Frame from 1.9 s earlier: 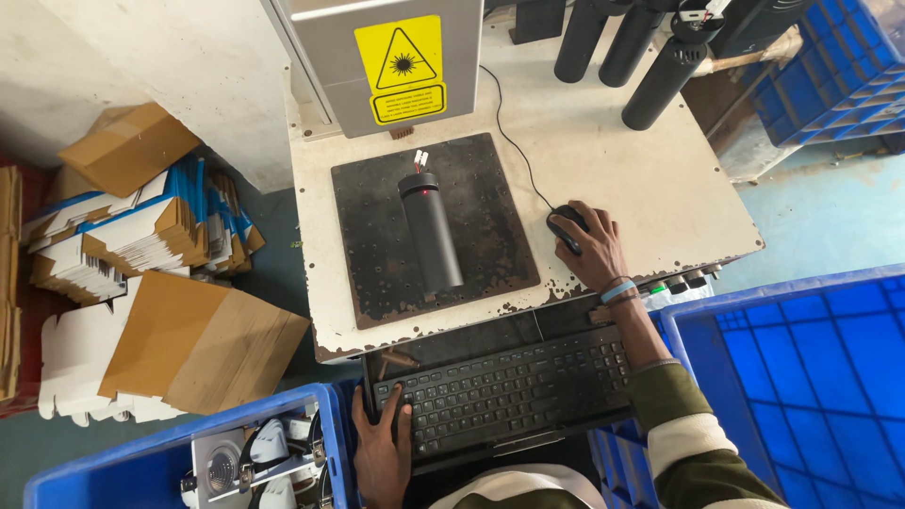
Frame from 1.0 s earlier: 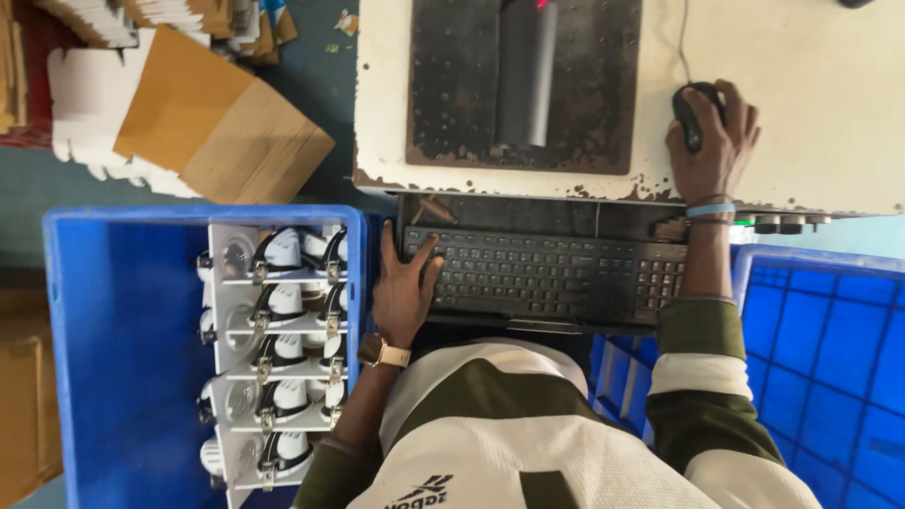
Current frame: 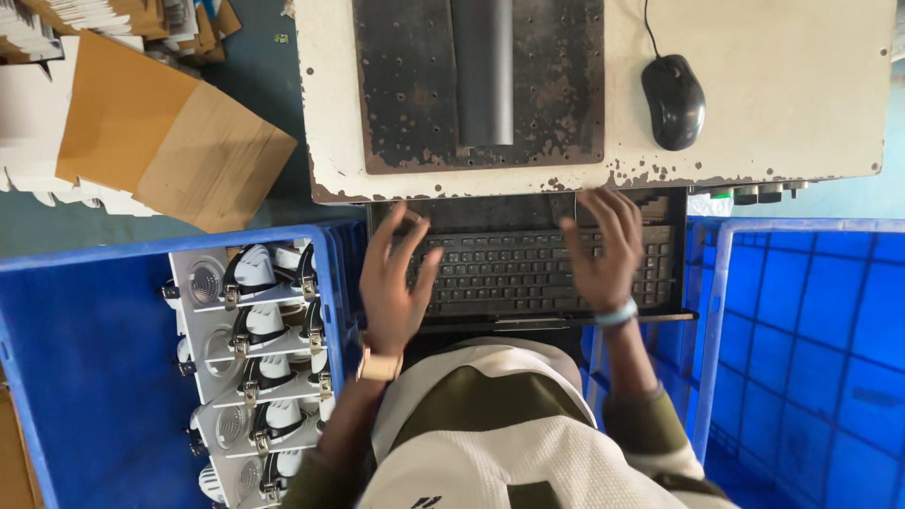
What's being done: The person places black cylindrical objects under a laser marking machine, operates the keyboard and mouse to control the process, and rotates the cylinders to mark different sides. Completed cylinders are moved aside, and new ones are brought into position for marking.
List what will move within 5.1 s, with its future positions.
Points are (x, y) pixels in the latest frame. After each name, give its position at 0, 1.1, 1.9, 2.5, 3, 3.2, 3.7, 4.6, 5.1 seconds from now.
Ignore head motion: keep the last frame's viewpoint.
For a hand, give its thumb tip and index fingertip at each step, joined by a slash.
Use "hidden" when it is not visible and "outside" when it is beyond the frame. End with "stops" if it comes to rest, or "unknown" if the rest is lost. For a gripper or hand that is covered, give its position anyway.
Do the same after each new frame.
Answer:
left hand: (440, 234)/(419, 202) (483, 166)/(454, 102) (486, 163)/(454, 102) (485, 161)/(453, 98) (474, 152)/(451, 90) (469, 149)/(449, 87) (474, 135)/(435, 73) (457, 184)/(393, 126) (416, 248)/(354, 213)
right hand: (570, 213)/(585, 190) (511, 174)/(524, 107) (510, 170)/(522, 105) (509, 169)/(521, 103) (508, 155)/(520, 90) (509, 151)/(518, 88) (555, 205)/(567, 173) (559, 286)/(565, 268) (561, 286)/(566, 269)

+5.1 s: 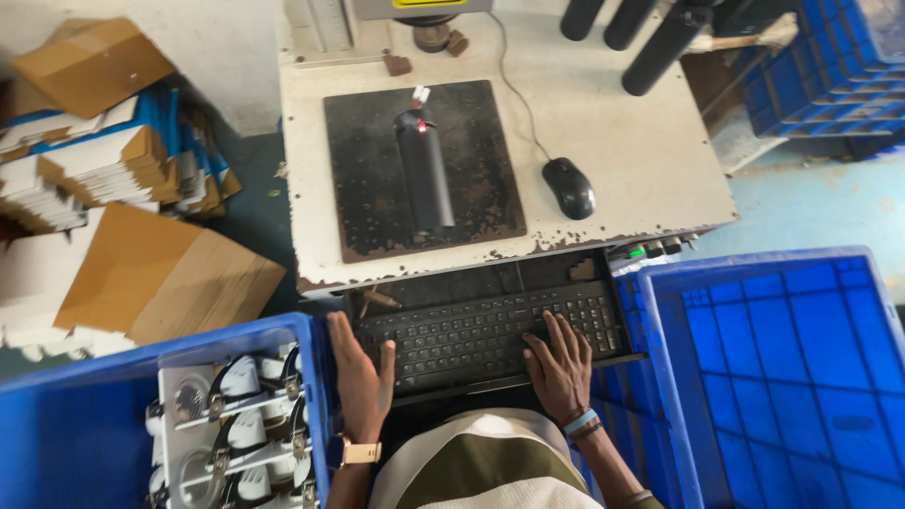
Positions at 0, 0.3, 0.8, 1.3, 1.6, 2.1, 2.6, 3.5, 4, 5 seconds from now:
left hand: (392, 333)/(336, 309) (381, 341)/(357, 325) (380, 333)/(363, 320) (394, 343)/(361, 319) (396, 349)/(364, 320) (397, 346)/(362, 320) (399, 347)/(363, 320) (395, 349)/(357, 319) (390, 340)/(355, 313) (376, 341)/(349, 322)
right hand: (527, 353)/(528, 337) (527, 344)/(531, 326) (539, 191)/(544, 158) (551, 183)/(553, 155) (554, 186)/(557, 159) (560, 189)/(565, 164) (564, 186)/(572, 161) (561, 185)/(569, 158) (560, 189)/(568, 163) (557, 183)/(568, 161)

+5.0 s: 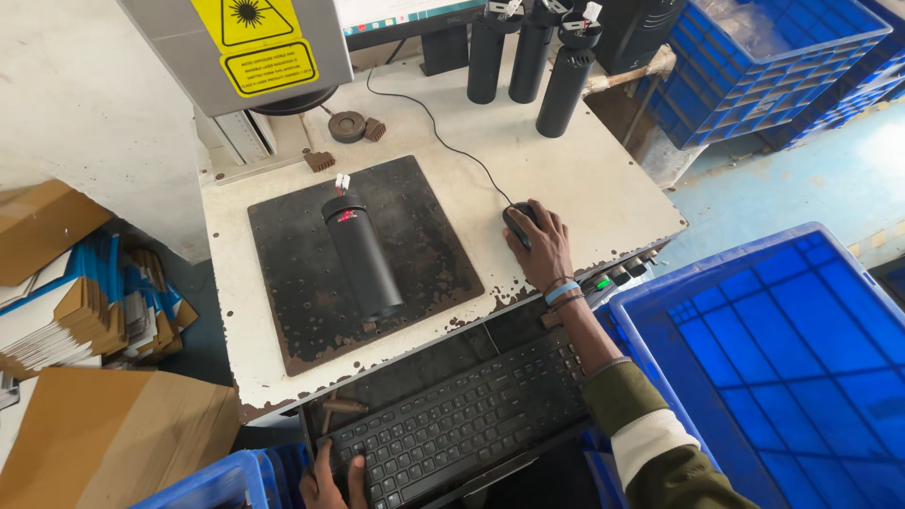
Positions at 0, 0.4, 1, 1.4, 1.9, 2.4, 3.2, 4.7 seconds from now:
left hand: (357, 453)/(323, 439) (358, 456)/(326, 439) (361, 457)/(340, 437) (365, 459)/(345, 437) (366, 461)/(348, 438) (370, 462)/(354, 439) (394, 455)/(357, 422) (396, 455)/(351, 425)

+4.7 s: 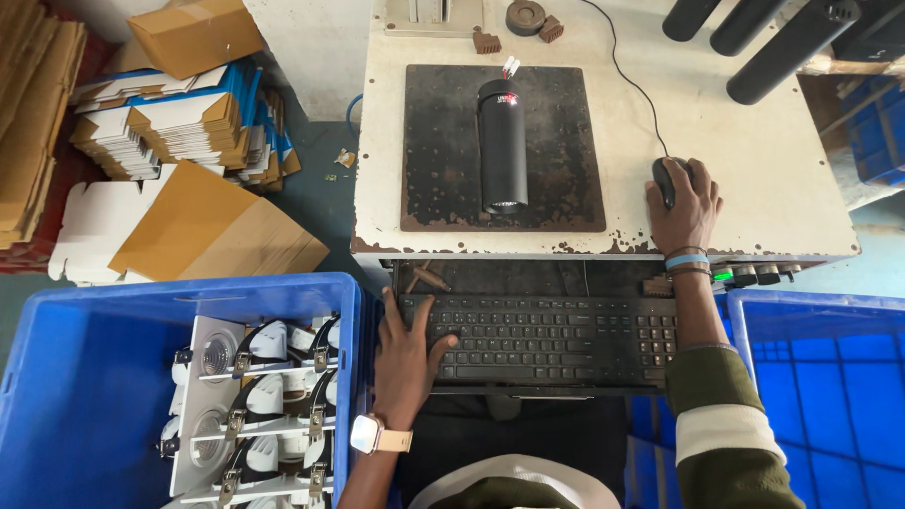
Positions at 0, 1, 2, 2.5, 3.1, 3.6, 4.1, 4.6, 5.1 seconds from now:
black cylindrical light housing: (502, 147) (502, 147) (502, 147) (502, 147) (502, 147) (500, 140) (666, 108) stops
black cylindrical light housing: (792, 48) (792, 48) (792, 48) (792, 48) (792, 48) (792, 48) (792, 48) (792, 48) (812, 96)
left hand: (457, 341)/(426, 299) (461, 304)/(421, 271) (478, 227)/(474, 226) (475, 229)/(471, 228) (453, 214)/(451, 210) (446, 211)/(443, 203) (441, 212)/(439, 209) (427, 221)/(425, 219) (436, 213)/(434, 210)
right hand: (649, 187)/(665, 161) (645, 193)/(659, 168) (528, 219)/(543, 190) (526, 219)/(541, 193) (529, 221)/(541, 194) (483, 149)/(538, 98) (626, 130)/(712, 98) (758, 83)/(855, 65) (797, 67)/(854, 71)

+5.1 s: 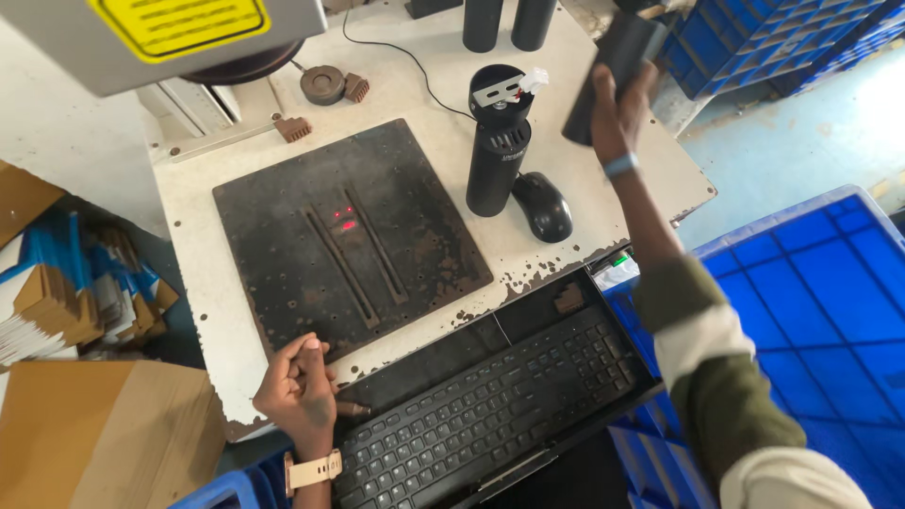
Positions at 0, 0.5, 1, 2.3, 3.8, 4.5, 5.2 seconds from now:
black cylindrical light housing: (617, 73) (436, 334) (373, 223) (353, 241) stops
left hand: (315, 338)/(314, 332) (380, 353)/(348, 264) (394, 304)/(305, 252) (381, 301)/(334, 260) (375, 314)/(317, 274) (369, 365)/(332, 329) (367, 360)/(333, 326)
right hand: (592, 53)/(640, 38) (421, 377)/(460, 292) (350, 241)/(391, 211) (406, 291)/(397, 243) (403, 297)/(401, 246) (533, 417)/(533, 393) (440, 256)/(433, 246)

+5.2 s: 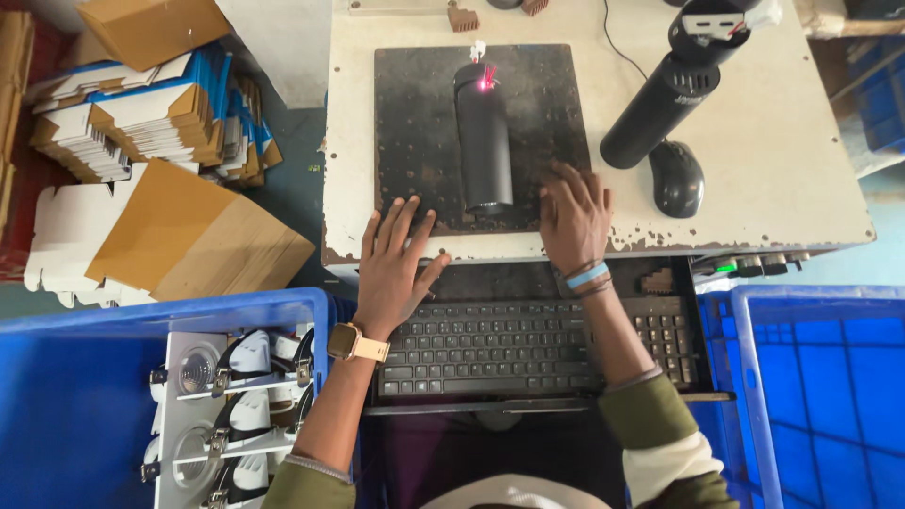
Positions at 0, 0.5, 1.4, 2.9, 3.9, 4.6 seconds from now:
right hand: (548, 192)/(546, 180) (543, 194)/(546, 182) (542, 192)/(545, 182) (543, 193)/(545, 183) (543, 194)/(546, 184) (455, 142)/(509, 90)

